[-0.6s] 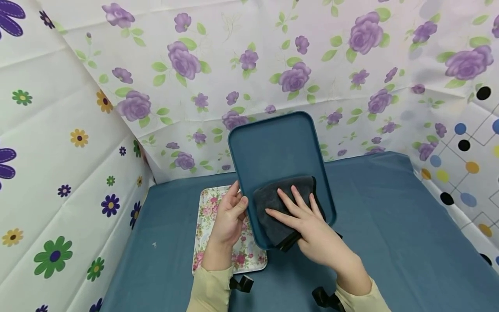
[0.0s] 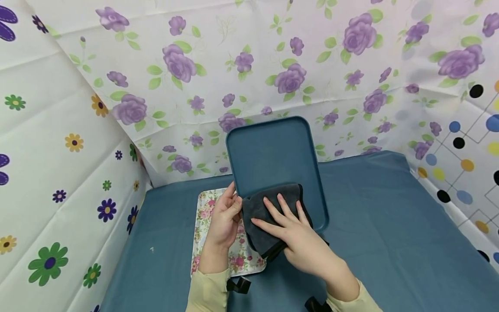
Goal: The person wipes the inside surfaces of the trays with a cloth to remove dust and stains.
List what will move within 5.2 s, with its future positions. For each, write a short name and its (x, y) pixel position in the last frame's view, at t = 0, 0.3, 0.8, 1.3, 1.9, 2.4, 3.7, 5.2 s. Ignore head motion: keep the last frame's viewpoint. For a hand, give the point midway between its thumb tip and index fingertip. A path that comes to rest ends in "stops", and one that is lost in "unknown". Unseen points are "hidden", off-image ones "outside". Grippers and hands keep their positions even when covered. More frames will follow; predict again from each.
dark blue plastic tray: (278, 183) (277, 182) (269, 179) (270, 180) (273, 180) (272, 179) (268, 178) (265, 175)
dark gray folded cloth: (275, 218) (275, 217) (291, 209) (291, 210) (274, 221) (272, 221) (287, 218) (287, 219)
right hand: (270, 226) (272, 225) (287, 215) (286, 216) (271, 229) (270, 229) (284, 223) (287, 226)

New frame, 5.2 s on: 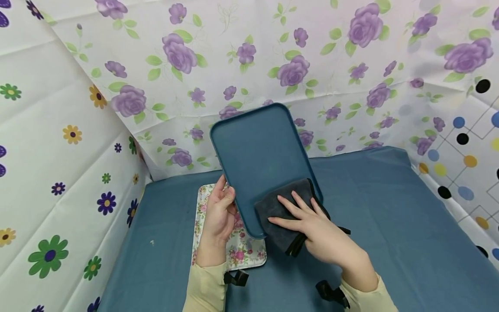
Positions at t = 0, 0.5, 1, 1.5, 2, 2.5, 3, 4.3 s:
dark blue plastic tray: (267, 170) (264, 170) (264, 170) (263, 171) (263, 170) (262, 170) (263, 170) (301, 217)
dark gray folded cloth: (288, 214) (295, 212) (287, 216) (281, 219) (275, 224) (288, 221) (300, 217) (351, 192)
left hand: (231, 176) (229, 176) (229, 176) (229, 175) (229, 176) (228, 175) (228, 176) (263, 205)
right hand: (288, 222) (290, 217) (285, 221) (279, 226) (276, 232) (290, 227) (302, 222) (359, 189)

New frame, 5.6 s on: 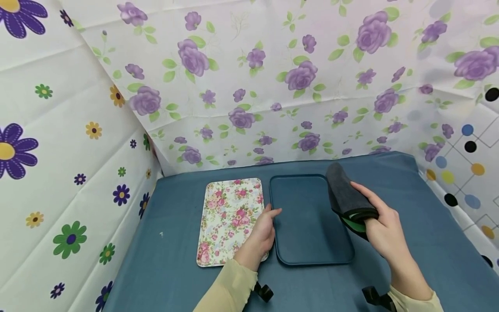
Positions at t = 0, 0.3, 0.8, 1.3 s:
dark gray folded cloth: (349, 198) (349, 200) (351, 209) hidden
left hand: (272, 205) (269, 206) (270, 208) (241, 206)

